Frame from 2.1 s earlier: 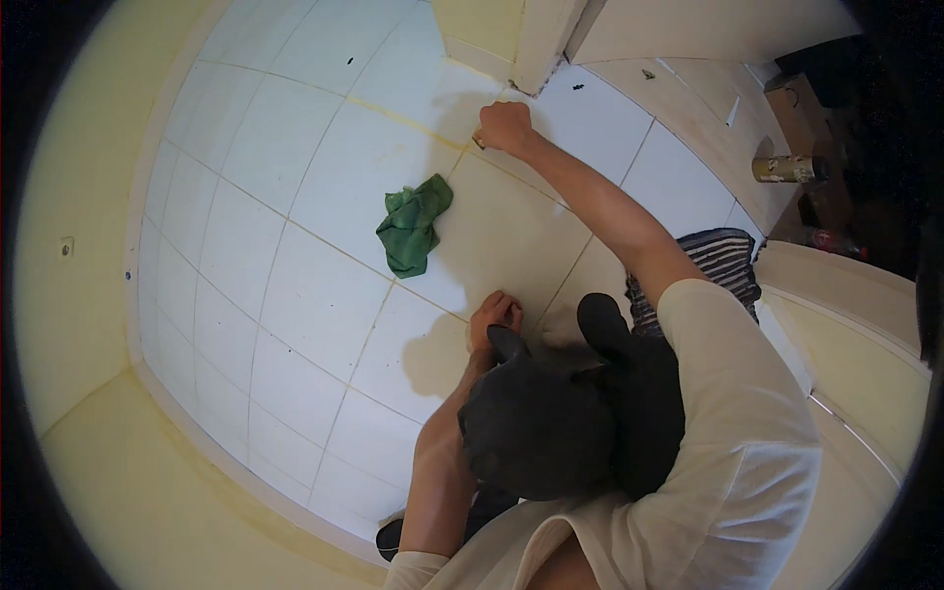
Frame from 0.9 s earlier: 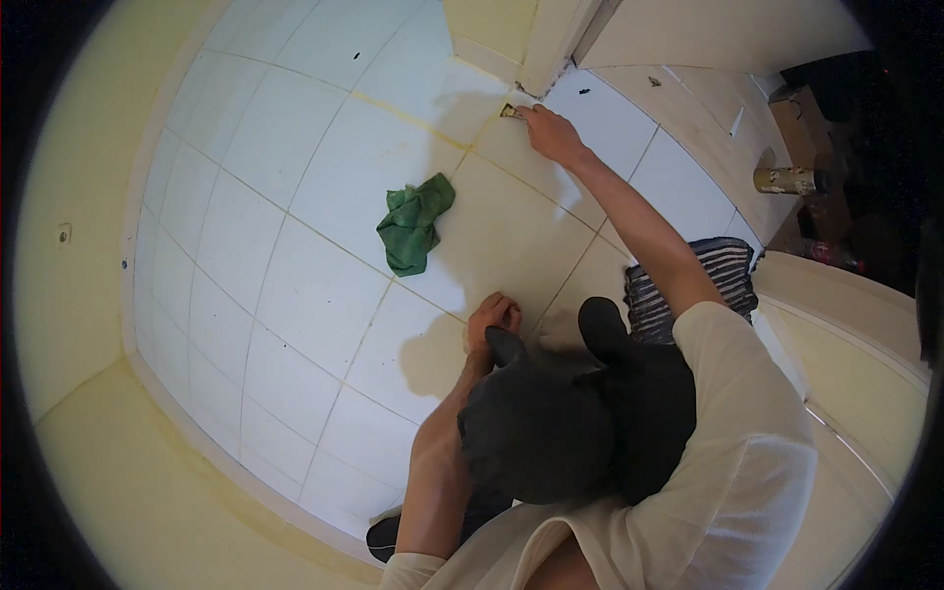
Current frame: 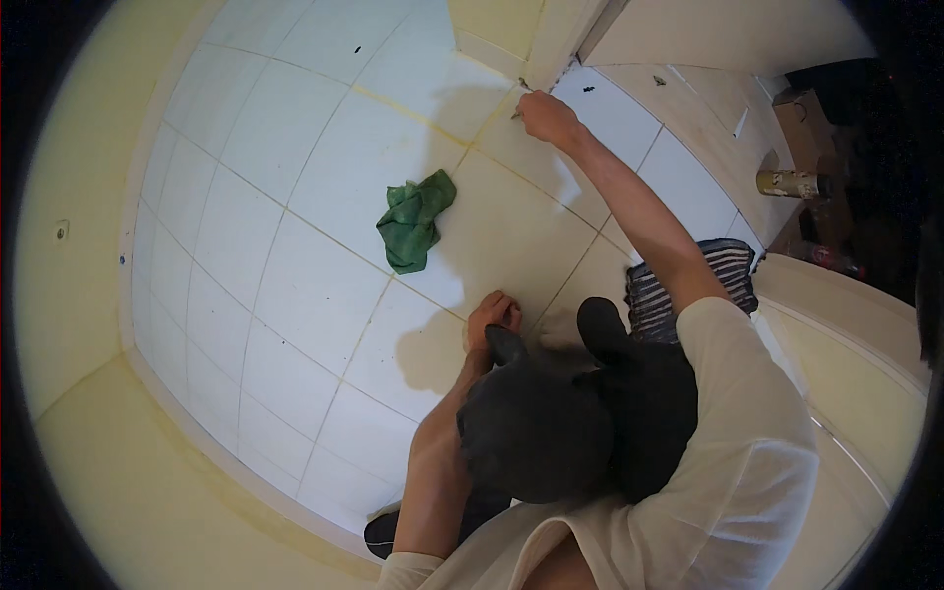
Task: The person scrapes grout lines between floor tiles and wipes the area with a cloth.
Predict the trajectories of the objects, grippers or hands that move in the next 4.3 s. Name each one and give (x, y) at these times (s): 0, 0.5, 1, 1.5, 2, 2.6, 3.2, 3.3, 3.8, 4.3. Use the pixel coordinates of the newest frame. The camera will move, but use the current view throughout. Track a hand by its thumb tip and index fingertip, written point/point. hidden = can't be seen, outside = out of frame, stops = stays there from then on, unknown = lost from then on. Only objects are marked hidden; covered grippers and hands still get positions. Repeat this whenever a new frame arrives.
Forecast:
right hand: (530, 116)/(524, 113) (523, 121)/(512, 118) (518, 132)/(513, 126) (518, 120)/(513, 118) (517, 121)/(509, 115) (516, 120)/(505, 112) stops

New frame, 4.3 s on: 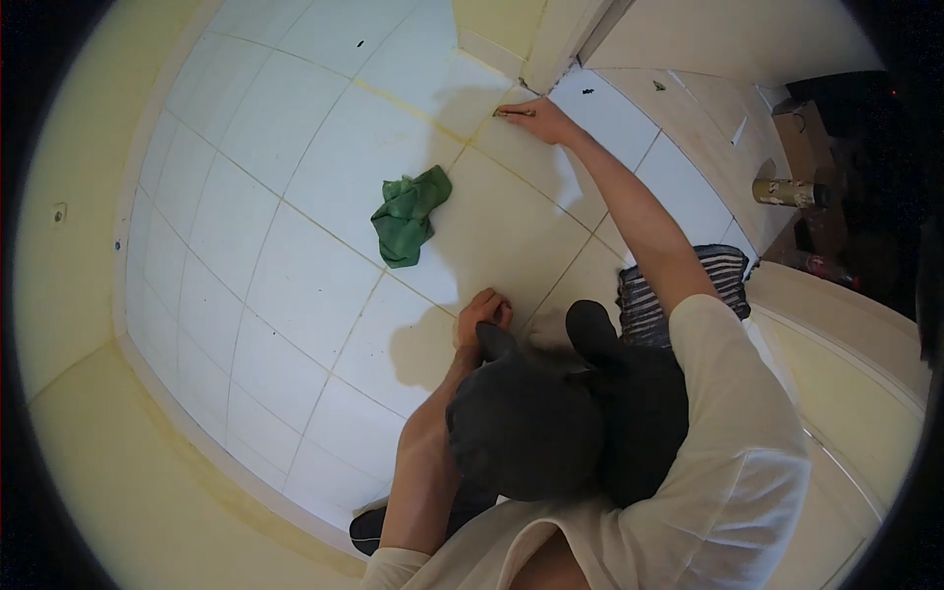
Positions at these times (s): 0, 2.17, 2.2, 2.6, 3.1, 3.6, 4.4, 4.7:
small metal scraper: (510, 112) (487, 107) (487, 106) (483, 107) (474, 115) (468, 129) (493, 120) (487, 141)
right hand: (508, 118)/(500, 107) (494, 103)/(494, 102) (495, 104)/(494, 102) (490, 109)/(491, 104) (478, 112)/(482, 110) (478, 125)/(479, 124) (499, 126)/(503, 125) (504, 147)/(492, 135)

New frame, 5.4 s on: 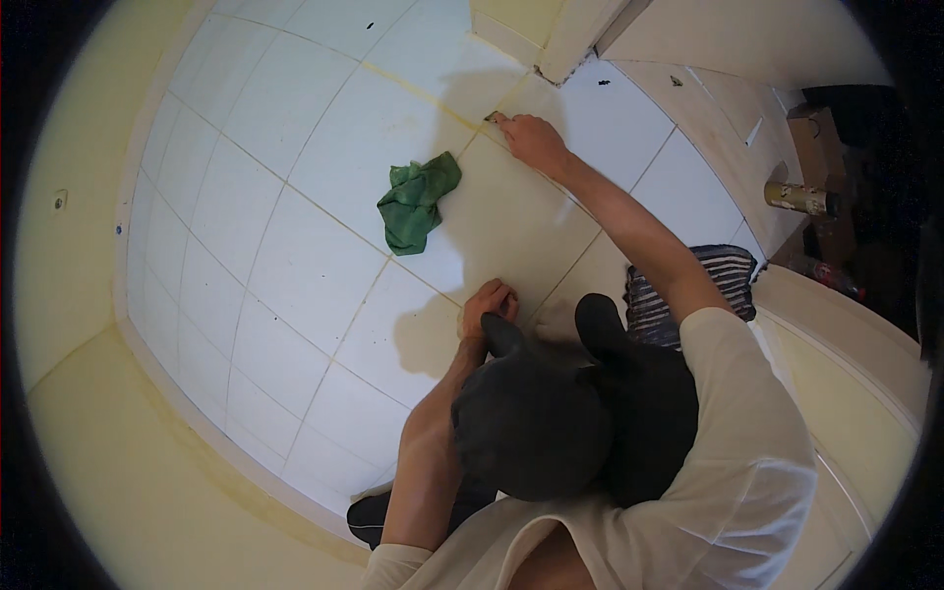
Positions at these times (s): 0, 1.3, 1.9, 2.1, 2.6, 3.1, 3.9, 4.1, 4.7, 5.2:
small metal scraper: (497, 119) (518, 97) (525, 91) (521, 95) (521, 95) (528, 93) (533, 82) (532, 82) (510, 111) (510, 109)
right hand: (505, 131)/(497, 118) (527, 103)/(520, 98) (525, 98)/(520, 88) (522, 103)/(514, 90) (522, 101)/(515, 87) (525, 104)/(519, 92) (526, 92)/(523, 80) (528, 88)/(524, 77) (517, 120)/(505, 109) (516, 114)/(504, 106)

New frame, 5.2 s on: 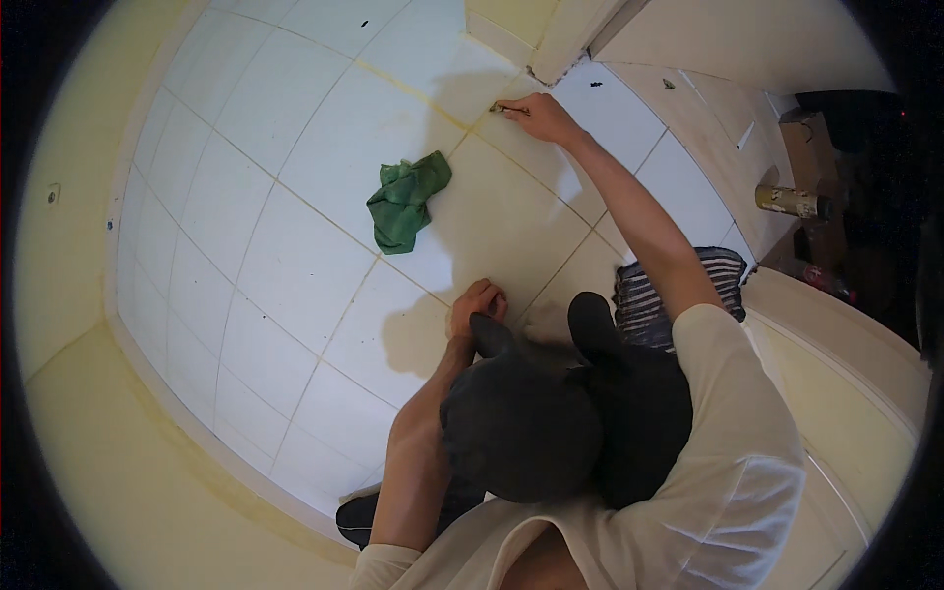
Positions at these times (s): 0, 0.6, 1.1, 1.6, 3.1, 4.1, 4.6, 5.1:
small metal scraper: (506, 109) (520, 125) (510, 109) (506, 114) (522, 91) (517, 94) (529, 81) (529, 83)
right hand: (511, 115)/(500, 107) (532, 139)/(520, 126) (520, 117)/(504, 111) (516, 121)/(503, 116) (511, 111)/(521, 102) (502, 111)/(504, 107) (505, 101)/(506, 100) (490, 115)/(491, 112)

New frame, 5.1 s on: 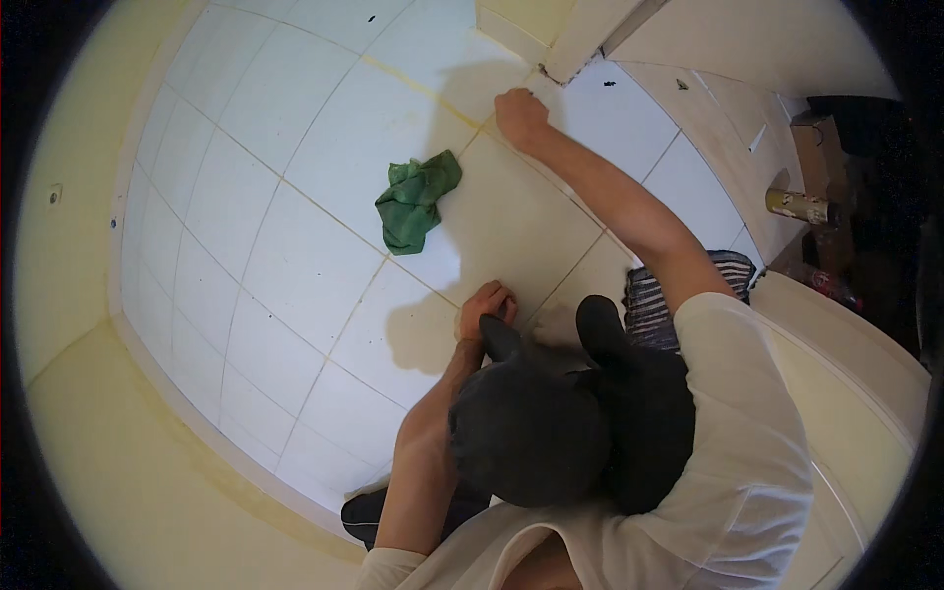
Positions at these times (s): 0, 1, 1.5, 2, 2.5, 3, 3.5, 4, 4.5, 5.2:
green cloth: (415, 201) (415, 201) (415, 201) (415, 201) (415, 201) (415, 201) (415, 201) (415, 201) (480, 138) (529, 83)
small metal scraper: (547, 81) (547, 86) (529, 100) (487, 121) (525, 93) (502, 104) (506, 97) (562, 167) (599, 171) (584, 167)
left hand: (510, 306)/(509, 300) (519, 304)/(517, 299) (514, 301)/(513, 300) (514, 300)/(513, 299) (516, 302)/(515, 300) (517, 301)/(516, 301) (516, 303)/(514, 301) (469, 239)/(458, 209) (482, 179)/(474, 141) (523, 118)/(517, 98)
right hand: (506, 113)/(507, 109) (528, 107)/(529, 105) (517, 123)/(524, 106) (499, 134)/(494, 119) (532, 95)/(534, 91) (514, 97)/(513, 95) (517, 94)/(518, 94) (572, 173)/(568, 170) (592, 173)/(592, 160) (578, 173)/(576, 162)

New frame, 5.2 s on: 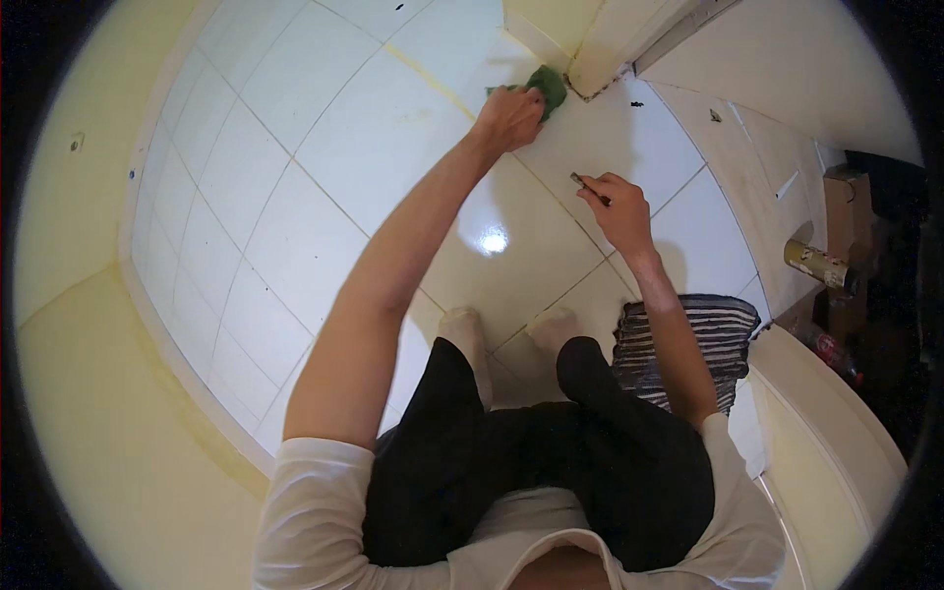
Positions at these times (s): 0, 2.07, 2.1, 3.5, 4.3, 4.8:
green cloth: (538, 93) (530, 104) (527, 113) (441, 225) (464, 191) (587, 250)
small metal scraper: (588, 187) (584, 196) (585, 194) (546, 225) (620, 191) (625, 190)
left hand: (534, 127)/(531, 106) (539, 139)/(525, 131) (536, 148)/(523, 140) (417, 200)/(443, 204) (478, 215)/(470, 176) (587, 280)/(598, 254)
right hand: (580, 193)/(581, 181) (584, 209)/(576, 192) (586, 207)/(580, 189) (552, 232)/(558, 234) (619, 202)/(618, 195) (625, 200)/(625, 194)

